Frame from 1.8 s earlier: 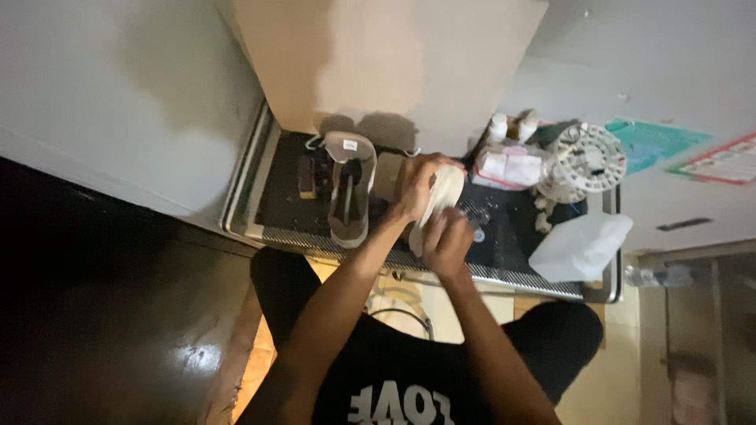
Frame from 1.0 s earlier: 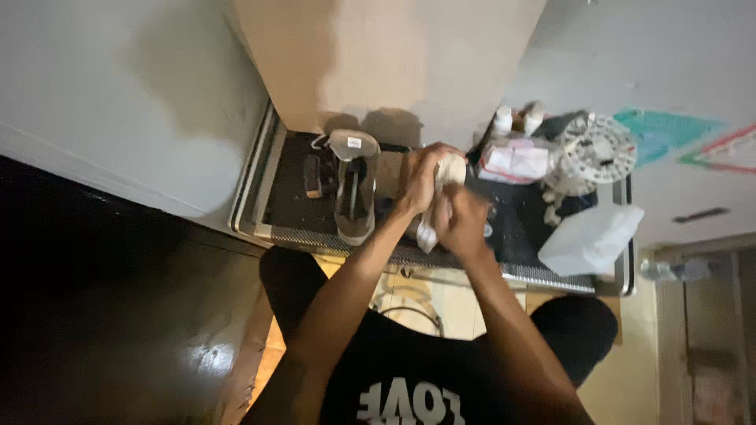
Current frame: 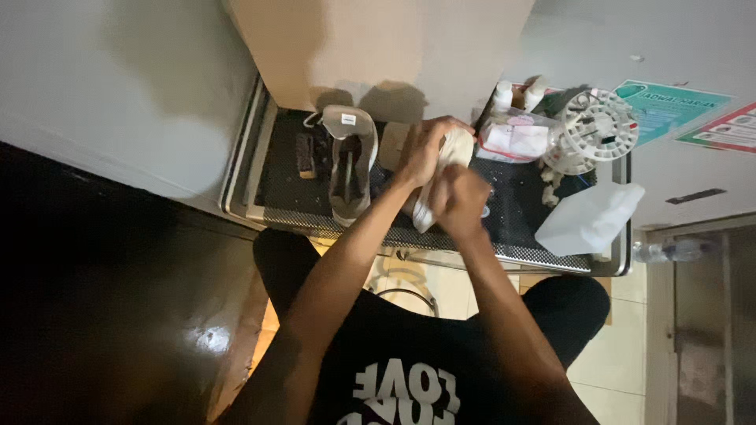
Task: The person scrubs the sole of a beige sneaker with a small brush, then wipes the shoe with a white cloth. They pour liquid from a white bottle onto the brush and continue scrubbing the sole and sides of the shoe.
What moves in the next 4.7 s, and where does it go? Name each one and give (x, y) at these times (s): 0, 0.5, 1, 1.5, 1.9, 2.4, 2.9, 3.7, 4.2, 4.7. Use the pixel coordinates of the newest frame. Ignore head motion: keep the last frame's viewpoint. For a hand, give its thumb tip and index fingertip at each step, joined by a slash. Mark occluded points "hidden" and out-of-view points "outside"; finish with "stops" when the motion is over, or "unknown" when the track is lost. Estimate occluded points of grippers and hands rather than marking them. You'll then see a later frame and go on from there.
small white cloth wad: hidden hidden hidden hidden hidden (447, 172) (478, 183) (465, 155) (455, 190) (446, 211)
left hand: (454, 127)/(474, 140) (457, 136)/(475, 149) (446, 131)/(461, 142) (443, 137)/(460, 150) (429, 129)/(454, 134) (436, 135)/(462, 142) (444, 141)/(468, 145) (437, 138)/(457, 141) (418, 130)/(440, 133) (423, 134)/(441, 138)
right hand: (443, 184)/(444, 187) (458, 181)/(457, 185) (451, 173)/(451, 171) (438, 175)/(440, 171) (428, 188)/(432, 182) (438, 173)/(445, 167) (487, 185)/(477, 179) (460, 166)/(459, 149) (455, 195)/(458, 190) (440, 206)/(441, 209)

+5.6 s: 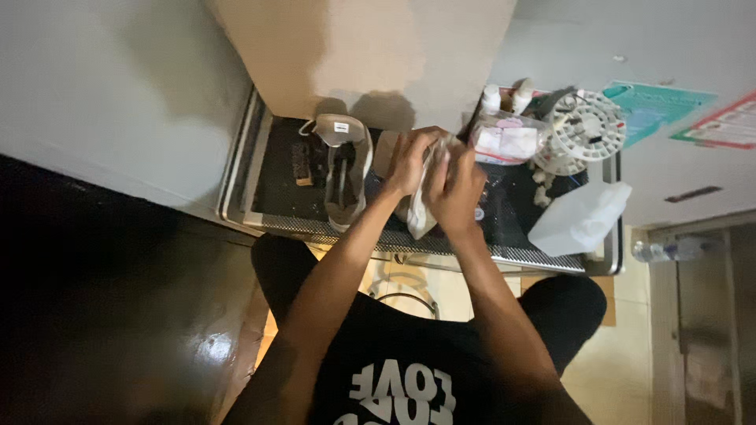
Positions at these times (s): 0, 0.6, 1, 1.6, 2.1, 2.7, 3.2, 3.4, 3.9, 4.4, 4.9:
beige sneaker with white sole: (423, 189) (432, 176) (429, 180) (423, 184) (422, 190) (420, 198) (417, 196) (409, 196) (403, 185) (414, 190) (413, 196)
small white cloth wad: (446, 151) (436, 191) (431, 204) (444, 179) (439, 196) (450, 156) (446, 168) (442, 174) (430, 191) (440, 212) (439, 213)
left hand: (433, 135)/(447, 149) (445, 136)/(465, 147) (436, 137)/(457, 144) (427, 144)/(451, 148) (428, 139)/(440, 154) (428, 136)/(432, 169) (421, 148)/(434, 156) (408, 140)/(413, 154) (396, 143)/(411, 150) (400, 151)/(419, 152) (391, 159)/(411, 157)
right hand: (447, 162)/(449, 156) (439, 199)/(441, 199) (431, 215)/(432, 210) (447, 182)/(447, 182) (441, 187)/(436, 188) (437, 146)/(440, 154) (436, 164)/(438, 169) (424, 183)/(426, 187) (424, 189)/(423, 197) (436, 207)/(437, 218) (440, 214)/(441, 225)

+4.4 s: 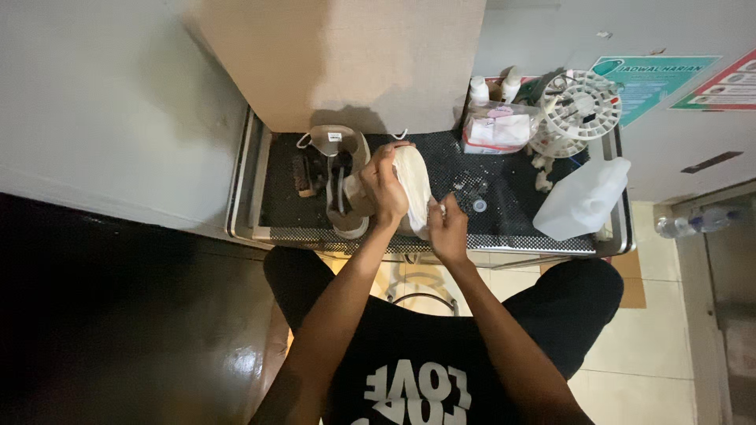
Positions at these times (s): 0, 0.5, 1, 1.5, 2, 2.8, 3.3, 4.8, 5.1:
beige sneaker with white sole: (409, 189) (407, 195) (405, 197) (405, 204) (411, 208) (406, 206) (408, 206) (413, 200) (422, 201)
small white cloth wad: (439, 209) (439, 210) (438, 210) (438, 211) (439, 210) (436, 214) hidden hidden (456, 192)
left hand: (391, 153)/(410, 152) (383, 161)/(404, 157) (376, 169)/(398, 164) (377, 180)/(392, 170) (394, 188)/(398, 177) (383, 186)/(389, 176) (395, 187)/(399, 178) (398, 167)/(414, 163) (430, 175)/(434, 169)
right hand: (435, 205)/(437, 215) (440, 211)/(442, 222) (440, 211)/(439, 216) (438, 213)/(433, 218) (438, 212)/(436, 217) (435, 217)/(433, 222) (439, 209)/(442, 223) (445, 201)/(444, 210) (447, 186)/(452, 199)

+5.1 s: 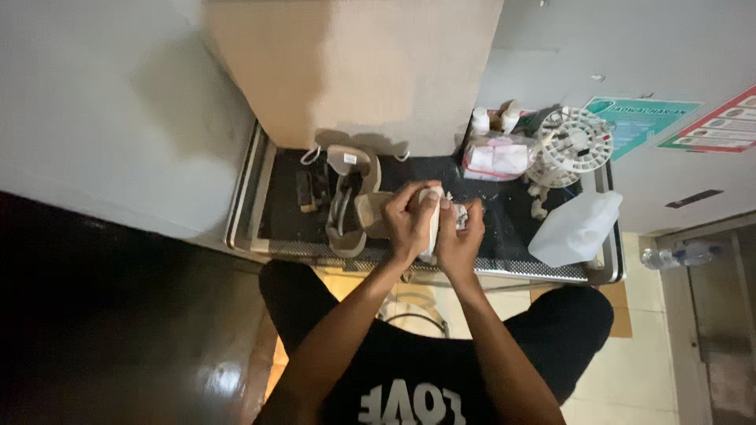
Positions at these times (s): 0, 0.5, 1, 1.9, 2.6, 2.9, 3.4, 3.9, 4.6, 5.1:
beige sneaker with white sole: (423, 222) (420, 217) (420, 212) (426, 185) (417, 225) stops
small white cloth wad: (458, 215) (462, 233) (487, 238) (504, 206) (488, 211) (496, 207) (502, 210) (487, 207) (480, 207) (499, 197)
clump of dirty cotton scraps: (537, 202) (537, 202) (537, 202) (537, 202) (537, 202) (537, 202) (537, 202) (544, 195) (503, 204) (508, 220)
left hand: (435, 198)/(438, 192) (437, 234)/(424, 187) (437, 224)/(430, 184) (431, 236)/(408, 221) (465, 271)/(460, 268) (513, 212)/(501, 197) (508, 212)/(505, 212) (486, 217)/(482, 208) (480, 219)/(479, 203) (493, 225)/(501, 206)
right hand: (450, 208)/(454, 221) (474, 229)/(464, 232) (498, 226)/(486, 232) (525, 186)/(507, 182) (494, 220)/(494, 208) (498, 220)/(507, 213) (503, 229)/(506, 204) (513, 222)/(526, 210) (504, 206)/(505, 192) (511, 222)/(516, 217)

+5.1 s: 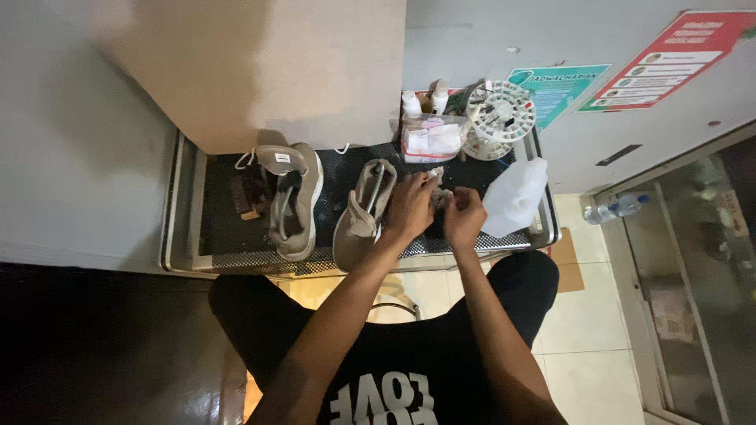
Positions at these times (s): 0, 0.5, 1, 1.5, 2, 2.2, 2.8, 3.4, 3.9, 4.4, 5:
small white cloth wad: (435, 176) (422, 185) (424, 185) (423, 187) (426, 193) (427, 194) (446, 195) (442, 196) (442, 186) (438, 196) (524, 189)
clump of dirty cotton scraps: (442, 197) (434, 196) (437, 194) (416, 190) stops
left hand: (433, 204)/(438, 185) (430, 207)/(426, 201) (428, 210)/(425, 189) (424, 205)/(423, 200) (426, 204)/(426, 197) (420, 204)/(422, 198) (431, 196)/(430, 192) (422, 194)/(421, 193) (445, 184)/(444, 187) (443, 185)/(452, 192) (484, 194)/(533, 220)
right hand: (451, 199)/(456, 193) (431, 185)/(430, 179) (447, 194)/(438, 178) (453, 201)/(449, 189) (448, 209)/(452, 202) (449, 202)/(453, 199) (452, 198)/(450, 195) (447, 203)/(446, 200) (450, 198)/(447, 190) (440, 209)/(435, 189) (525, 197)/(523, 188)

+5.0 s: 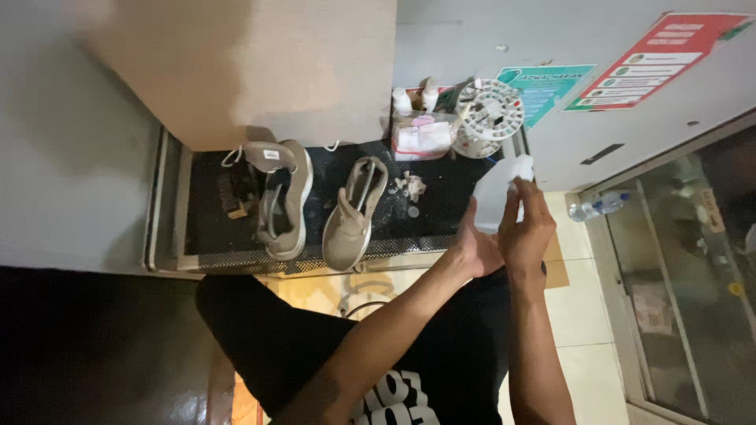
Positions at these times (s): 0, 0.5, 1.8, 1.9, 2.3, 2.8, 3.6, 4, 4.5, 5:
small white cloth wad: (515, 185) (518, 193) (442, 178) (442, 179) (448, 174) (443, 178) (455, 180) (465, 180) (510, 172) (518, 172)
white plastic jug: (499, 192) (478, 165) (392, 127) (391, 128) (390, 132) (395, 124) (396, 136) (412, 136) (478, 162) (488, 172)
left hand: (475, 190)/(522, 217) (477, 173)/(495, 187) (428, 161)/(372, 156) (426, 161)/(370, 156) (412, 143)/(376, 157) (430, 166)/(375, 158) (416, 162)/(381, 171) (435, 160)/(393, 163) (459, 156)/(483, 178) (450, 235)/(436, 220)
right hand: (515, 193)/(514, 184) (524, 209)/(522, 181) (441, 190)/(446, 175) (440, 189)/(444, 175) (447, 182)/(452, 167) (443, 190)/(444, 181) (454, 188)/(456, 174) (464, 188)/(462, 178) (519, 177)/(513, 178) (523, 180)/(528, 169)

